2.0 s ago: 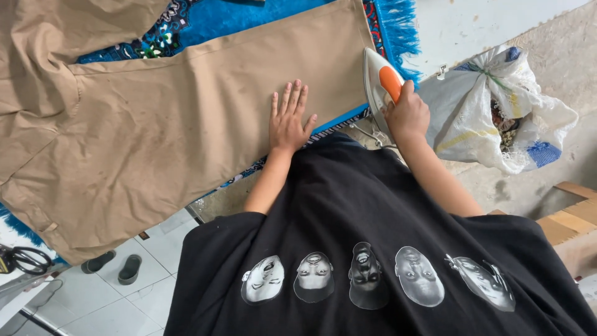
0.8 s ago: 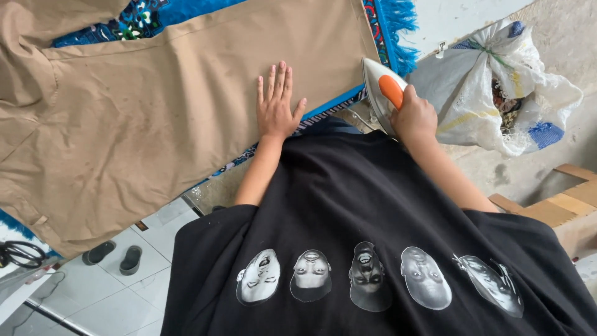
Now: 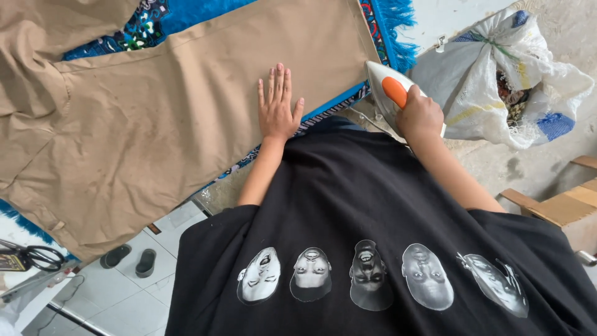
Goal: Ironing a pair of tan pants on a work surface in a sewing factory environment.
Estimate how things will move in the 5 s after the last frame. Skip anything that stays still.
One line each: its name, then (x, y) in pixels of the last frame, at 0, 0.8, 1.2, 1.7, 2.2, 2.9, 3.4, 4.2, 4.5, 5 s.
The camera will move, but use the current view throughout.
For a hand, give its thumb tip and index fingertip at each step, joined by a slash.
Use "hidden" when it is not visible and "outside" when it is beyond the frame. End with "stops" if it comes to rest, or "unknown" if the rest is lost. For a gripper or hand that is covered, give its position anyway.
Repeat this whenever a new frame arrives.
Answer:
white iron with orange handle: (395, 95) (353, 126) (348, 123) (353, 113) (354, 117) (355, 116) (379, 158) (434, 91) (319, 54) (237, 86)
left hand: (303, 98)/(288, 69) (282, 135)/(289, 114) (281, 134)/(289, 114) (282, 135)/(290, 114) (282, 136)/(290, 115) (282, 136)/(291, 115) (290, 133)/(289, 106) (328, 126)/(327, 96) (189, 166)/(161, 163) (124, 227)/(109, 231)
right hand: (402, 112)/(412, 103) (363, 124)/(372, 100) (356, 120)/(368, 100) (364, 110)/(375, 93) (363, 113)/(374, 95) (365, 108)/(375, 91) (387, 151)/(397, 145) (436, 101)/(439, 106) (317, 49)/(332, 42) (244, 95)/(247, 81)

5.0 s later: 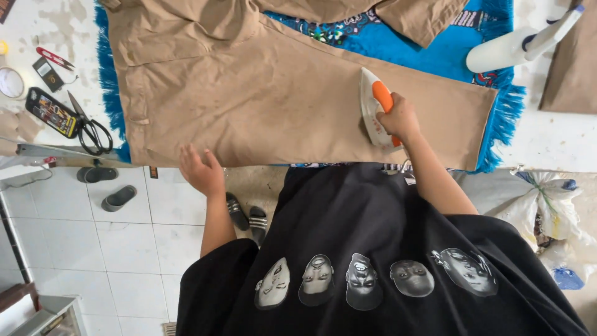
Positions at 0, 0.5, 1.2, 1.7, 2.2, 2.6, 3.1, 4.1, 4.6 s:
white iron with orange handle: (378, 105) (319, 92) (315, 75) (298, 109) (304, 83) (294, 110) (403, 134) (388, 148) (357, 143)
tan pants: (271, 93) (267, 100) (275, 97) (272, 96) (265, 98) (276, 93) (273, 98) (297, 90) (271, 94)
left hand: (205, 150)/(188, 145) (170, 149)/(167, 159) (156, 157)/(151, 159) (144, 152)/(143, 153) (190, 166)/(213, 166) (269, 158)/(271, 163) (262, 161)/(262, 168) (322, 157)/(319, 157) (290, 157)/(292, 160)
right hand: (380, 114)/(386, 106) (324, 99)/(336, 81) (318, 76)/(317, 67) (308, 116)/(308, 109) (313, 83)/(315, 73) (301, 121)/(303, 108) (416, 143)/(413, 131) (402, 157)/(394, 146) (371, 148)/(365, 138)

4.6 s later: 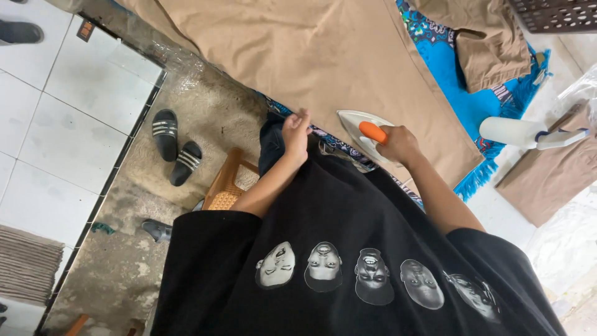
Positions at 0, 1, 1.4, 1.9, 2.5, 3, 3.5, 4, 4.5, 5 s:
white iron with orange handle: (368, 135) (324, 69) (351, 12) (301, 65) (331, 80) (335, 44) outside outside (231, 1) outside
tan pants: (312, 37) (304, 16) (303, 18) (304, 3) (309, 14) (332, 18) (325, 17) (324, 6) (318, 19) (314, 16)
left hand: (308, 111)/(304, 115) (197, 33)/(199, 31) (165, 22)/(150, 22) outside/(136, 1) (151, 24)/(133, 35) outside outside outside outside outside
right hand: (380, 147)/(378, 135) (331, 80)/(332, 71) (358, 13)/(363, 1) (310, 74)/(312, 65) (339, 91)/(342, 84) (337, 47)/(345, 46) outside (288, 1)/(294, 4) (232, 16)/(240, 14) outside

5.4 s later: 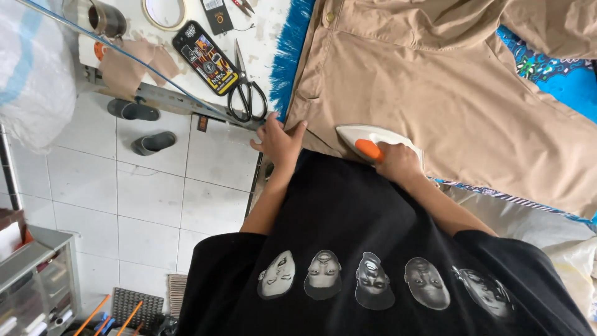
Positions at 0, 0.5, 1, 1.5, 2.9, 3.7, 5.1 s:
white iron with orange handle: (375, 147) (355, 89) (397, 159) (414, 90) (399, 154) (412, 150) (406, 88)
tan pants: (443, 103) (442, 107) (436, 98) (438, 90) (433, 103) (454, 105) (454, 105)
left hand: (304, 122)/(276, 116) (308, 128)/(305, 128) (330, 151)/(329, 148) (322, 142)/(315, 145) (293, 121)/(281, 128) (350, 115)/(333, 88) (345, 115)/(329, 84)
right hand: (378, 162)/(379, 154) (371, 100)/(369, 95) (406, 172)/(405, 163) (413, 102)/(418, 91) (407, 168)/(413, 157) (421, 155)/(427, 143) (413, 86)/(425, 89)

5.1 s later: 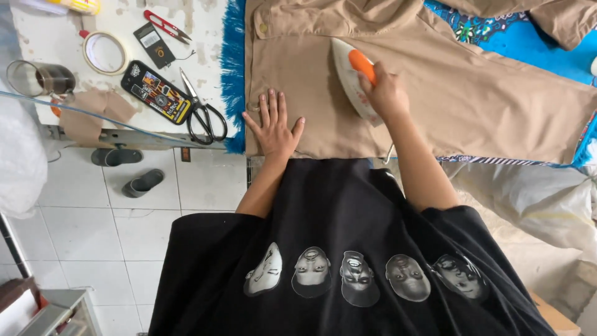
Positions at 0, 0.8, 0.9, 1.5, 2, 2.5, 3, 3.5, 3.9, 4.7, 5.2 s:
white iron with orange handle: (355, 78) (340, 88) (318, 82) (293, 74) (404, 109) (370, 128) (358, 136) (313, 136) (328, 134) (417, 90) (365, 128)
left hand: (304, 117)/(281, 92) (296, 123)/(276, 96) (292, 123)/(273, 97) (285, 126)/(269, 100) (282, 127)/(267, 101) (283, 127)/(269, 102) (276, 123)/(269, 102) (264, 124)/(260, 96) (276, 127)/(260, 97) (271, 126)/(257, 100) (268, 132)/(260, 100)
right hand: (361, 74)/(374, 74) (341, 84)/(349, 90) (311, 79)/(326, 84) (286, 72)/(303, 72) (411, 104)/(422, 113) (370, 147)/(379, 125) (362, 155)/(369, 140) (317, 150)/(317, 140) (333, 145)/(335, 137) (423, 97)/(426, 96) (370, 143)/(380, 131)

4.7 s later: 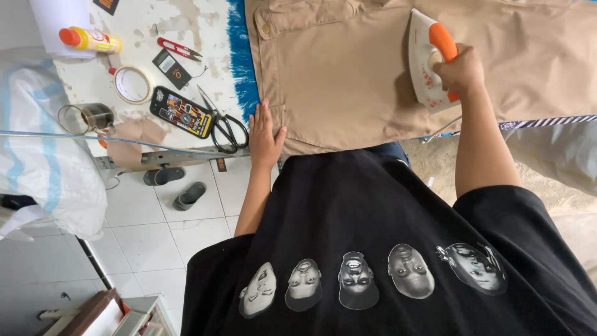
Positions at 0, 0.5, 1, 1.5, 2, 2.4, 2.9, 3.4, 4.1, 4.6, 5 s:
white iron with orange handle: (433, 59) (384, 111) (466, 87) (382, 67) (442, 72) (398, 95) (552, 65) (444, 68) outside outside outside
left hand: (284, 126)/(265, 103) (281, 132)/(267, 102) (298, 118)/(300, 87) (304, 108)/(285, 83) (302, 109)/(286, 81) (304, 108)/(287, 82) (309, 106)/(294, 80) (381, 122)/(365, 98) (385, 120)/(367, 99) (458, 83)/(458, 54) (519, 17)/outside
right hand: (441, 65)/(444, 63) (390, 125)/(400, 111) (471, 102)/(471, 100) (394, 81)/(402, 69) (445, 85)/(448, 79) (405, 109)/(414, 100) (556, 70)/(562, 69) (446, 81)/(447, 70) outside outside outside

